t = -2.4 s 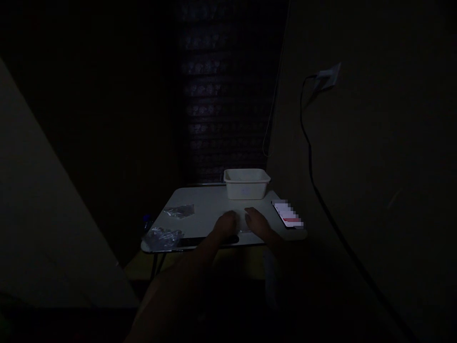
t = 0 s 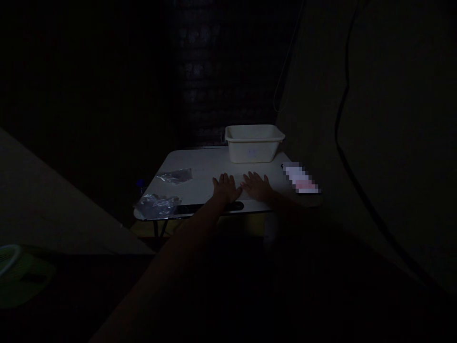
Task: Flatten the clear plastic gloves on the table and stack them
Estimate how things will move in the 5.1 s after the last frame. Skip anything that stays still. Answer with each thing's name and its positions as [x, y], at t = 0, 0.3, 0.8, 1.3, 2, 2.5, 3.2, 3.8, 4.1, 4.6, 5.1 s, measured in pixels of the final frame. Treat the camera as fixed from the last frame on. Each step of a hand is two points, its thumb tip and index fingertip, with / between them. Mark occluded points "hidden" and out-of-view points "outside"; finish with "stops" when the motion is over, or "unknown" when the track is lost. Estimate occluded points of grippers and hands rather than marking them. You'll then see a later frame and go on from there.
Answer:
right hand: [242, 185]/[244, 176] [244, 182]/[244, 174] [244, 182]/[244, 174] [251, 178]/[247, 174] [245, 181]/[247, 173] [245, 181]/[246, 173] [246, 181]/[247, 173] [244, 176]/[244, 170] [240, 181]/[242, 174] [246, 180]/[248, 173] [246, 180]/[248, 173]

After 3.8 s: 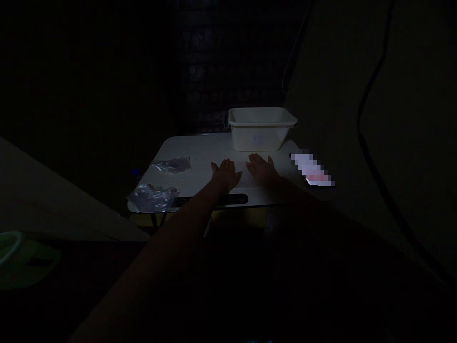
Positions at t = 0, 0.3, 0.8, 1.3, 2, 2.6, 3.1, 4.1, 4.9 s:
right hand: [248, 165]/[248, 159] [243, 172]/[245, 163] [250, 170]/[252, 162] [250, 170]/[251, 162] [245, 166]/[244, 158] [246, 172]/[246, 165] [255, 168]/[253, 162] [260, 167]/[254, 163] [259, 166]/[254, 163]

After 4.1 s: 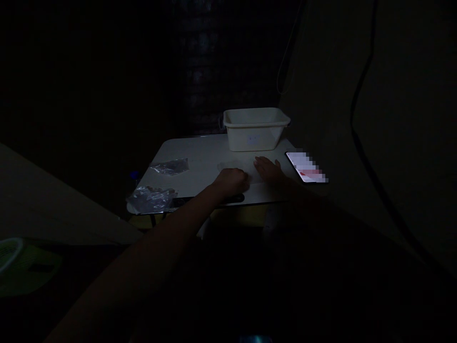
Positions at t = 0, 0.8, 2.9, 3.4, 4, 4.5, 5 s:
left hand: [248, 186]/[243, 184] [246, 186]/[246, 186] [231, 168]/[232, 168] [227, 167]/[231, 162] [223, 168]/[225, 167] [241, 181]/[239, 169] [239, 182]/[238, 170]
right hand: [256, 167]/[251, 163] [255, 166]/[250, 162] [254, 167]/[253, 165] [257, 167]/[254, 162] [261, 166]/[260, 161] [242, 164]/[237, 157] [233, 178]/[232, 169]

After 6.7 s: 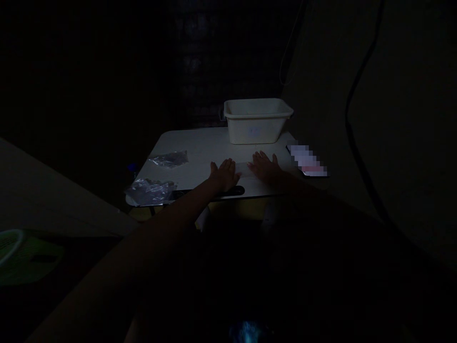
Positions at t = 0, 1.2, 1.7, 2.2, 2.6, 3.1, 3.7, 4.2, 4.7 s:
right hand: [249, 166]/[250, 158] [234, 170]/[234, 162] [244, 169]/[244, 160] [250, 168]/[251, 159] [253, 165]/[258, 156] [252, 161]/[255, 152] [238, 169]/[239, 160] [248, 167]/[249, 158] [250, 166]/[253, 157]

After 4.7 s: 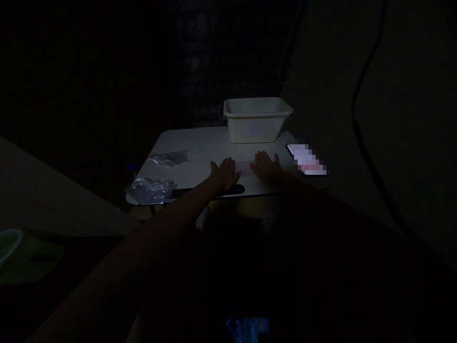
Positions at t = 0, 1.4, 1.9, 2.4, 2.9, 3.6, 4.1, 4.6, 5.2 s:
clear plastic glove: [243, 168] [240, 168] [243, 168] [243, 168] [244, 168] [242, 168] [241, 167] [234, 164] [238, 161]
right hand: [250, 165]/[253, 156] [234, 168]/[234, 160] [250, 167]/[250, 158] [249, 165]/[252, 157] [250, 164]/[256, 154] [247, 162]/[246, 163] [243, 162]/[242, 163] [240, 153]/[240, 142] [238, 162]/[241, 161]

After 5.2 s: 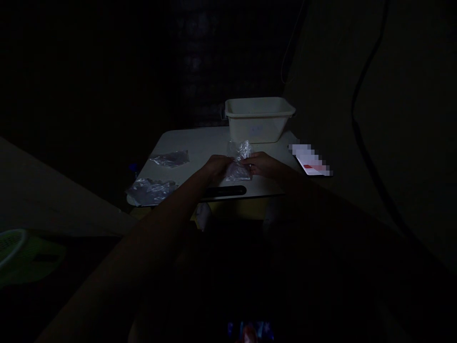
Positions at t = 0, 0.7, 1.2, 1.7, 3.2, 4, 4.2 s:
clear plastic glove: [239, 161] [240, 158] [241, 157] [243, 165] [237, 173] stops
left hand: [234, 160]/[232, 162] [233, 159]/[230, 160] [231, 161]/[233, 157] [230, 164]/[234, 161] [244, 178]/[240, 165] [243, 179]/[236, 165] [239, 176]/[229, 164]

